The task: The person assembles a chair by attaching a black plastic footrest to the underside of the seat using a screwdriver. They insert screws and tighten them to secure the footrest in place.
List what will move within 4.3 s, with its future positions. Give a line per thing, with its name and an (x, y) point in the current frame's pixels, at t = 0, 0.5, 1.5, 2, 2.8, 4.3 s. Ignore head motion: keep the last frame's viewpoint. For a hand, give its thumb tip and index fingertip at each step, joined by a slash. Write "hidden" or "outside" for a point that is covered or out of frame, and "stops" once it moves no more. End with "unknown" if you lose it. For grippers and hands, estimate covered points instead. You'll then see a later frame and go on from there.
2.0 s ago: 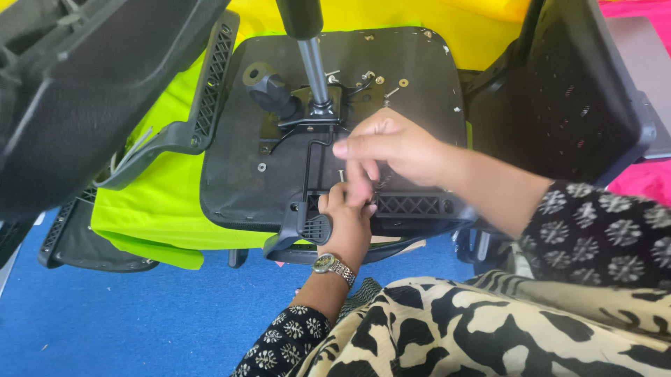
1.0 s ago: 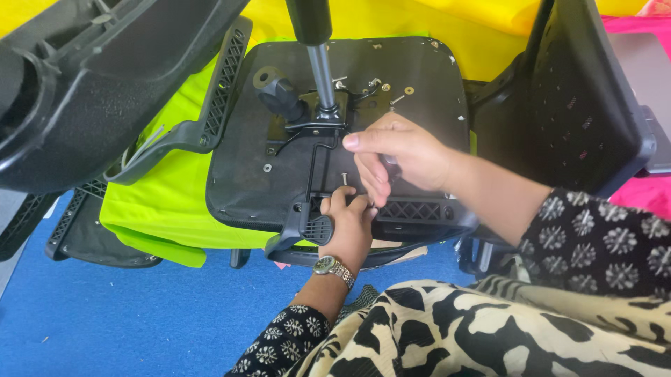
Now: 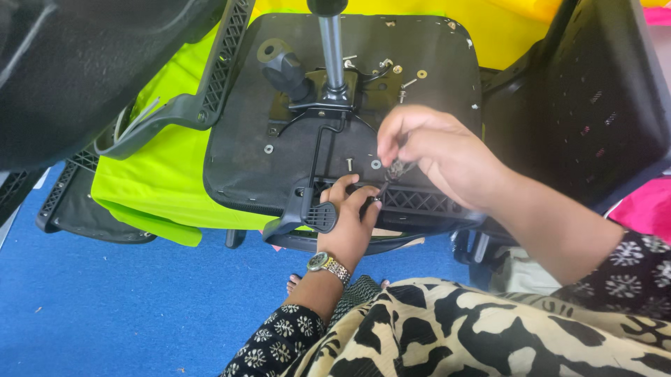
screwdriver with clear red and black handle: (394, 171) (388, 161) (391, 175) (388, 173) (388, 170) (386, 157)
right hand: (404, 150)/(389, 152) (360, 164)/(360, 155) (397, 184)/(380, 173) (378, 187)/(379, 166) (385, 186)/(377, 169) (375, 176)/(376, 144)

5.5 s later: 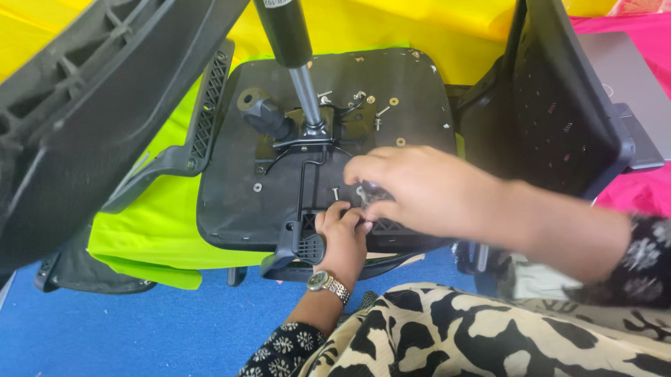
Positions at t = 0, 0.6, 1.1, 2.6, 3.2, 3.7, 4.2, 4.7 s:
screwdriver with clear red and black handle: (373, 194) (358, 202) (367, 192) stops
right hand: (374, 217)/(361, 186) (373, 201)/(351, 206) (356, 204)/(354, 180) (375, 205)/(350, 188) (365, 200)/(367, 171) (377, 204)/(348, 195) (360, 210)/(355, 194) (368, 200)/(336, 178)

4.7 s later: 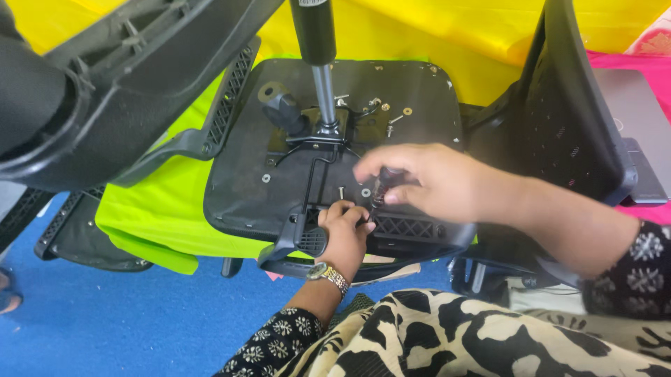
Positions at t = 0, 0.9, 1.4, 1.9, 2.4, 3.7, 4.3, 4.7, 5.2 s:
screwdriver with clear red and black handle: (384, 186) (388, 197) (440, 183) (382, 196) (367, 193) (404, 183) (410, 176) (464, 178) (507, 166)
silver screw: (341, 193) (341, 193) (341, 193) (341, 193) hidden (458, 214) (455, 219) hidden hidden
left hand: (372, 227)/(368, 217) (373, 242)/(366, 219) (396, 226)/(378, 203) (375, 230)/(375, 231) (381, 228)/(364, 239) (416, 230)/(401, 229) (419, 220)/(403, 220) (455, 228)/(445, 213) (446, 223)/(443, 216)
right hand: (382, 198)/(354, 172) (381, 205)/(386, 184) (462, 158)/(457, 156) (405, 162)/(397, 165) (358, 194)/(354, 186) (448, 223)/(444, 211) (451, 218)/(445, 209) (475, 179)/(471, 142) (497, 173)/(511, 127)

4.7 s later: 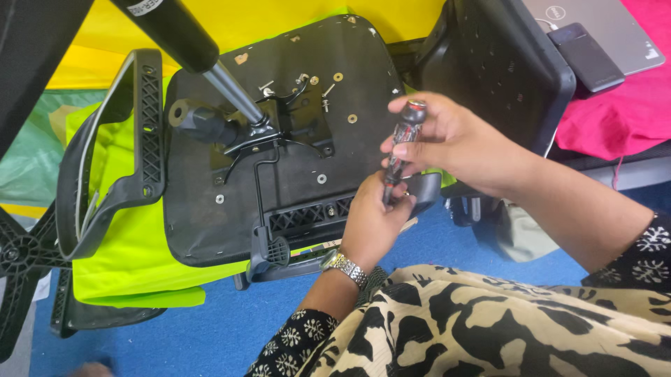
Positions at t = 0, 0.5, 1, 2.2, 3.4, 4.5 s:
screwdriver with clear red and black handle: (401, 149) (429, 126) (424, 138) (410, 154) hidden (407, 185)
left hand: (412, 200)/(399, 188) (405, 197)/(401, 189) (405, 201)/(401, 193) (411, 203)/(405, 198) (386, 213)/(387, 204) (404, 211)/(393, 199)
right hand: (404, 150)/(392, 110) (422, 138)/(419, 83) (422, 143)/(408, 97) (406, 167)/(392, 139) (393, 195)/(390, 171) (416, 211)/(397, 179)

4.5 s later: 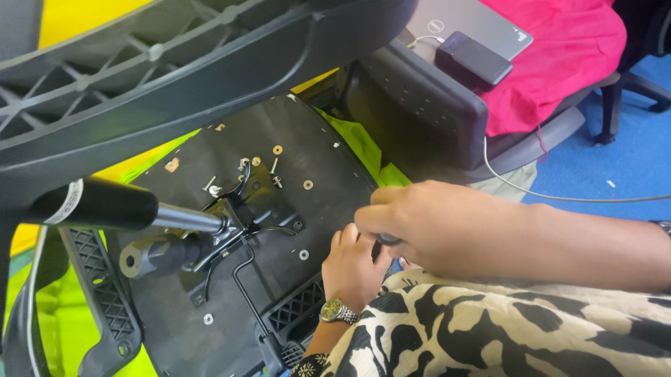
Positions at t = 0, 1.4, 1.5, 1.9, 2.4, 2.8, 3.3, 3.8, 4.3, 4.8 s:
screwdriver with clear red and black handle: (387, 240) (384, 220) (386, 216) (377, 218) (373, 225) (382, 231) (372, 235) (378, 214) (382, 210) (384, 218)
right hand: (405, 262)/(375, 236) (383, 237)/(371, 218) (391, 233)/(385, 215) (371, 240)/(377, 216) (368, 241)/(359, 226) (389, 253)/(368, 242) (373, 257)/(341, 236) (374, 229)/(366, 211) (369, 228)/(366, 195) (373, 234)/(359, 202)

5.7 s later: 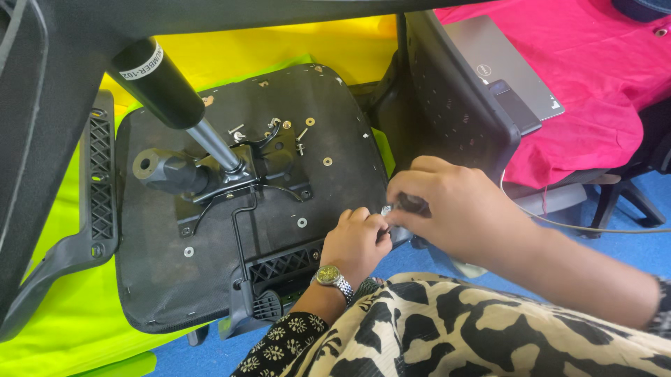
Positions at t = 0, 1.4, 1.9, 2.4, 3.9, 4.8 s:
screwdriver with clear red and black handle: (407, 206) (409, 218) (405, 213) (400, 219) hidden hidden
left hand: (387, 237)/(382, 231) (387, 239)/(382, 236) (392, 258)/(383, 232) (381, 256)/(380, 234) (388, 264)/(376, 236) (384, 263)/(378, 240)
right hand: (395, 220)/(395, 198) (407, 240)/(401, 212) (412, 220)/(426, 214) (409, 224)/(400, 213) (410, 249)/(407, 239) (393, 244)/(388, 231)

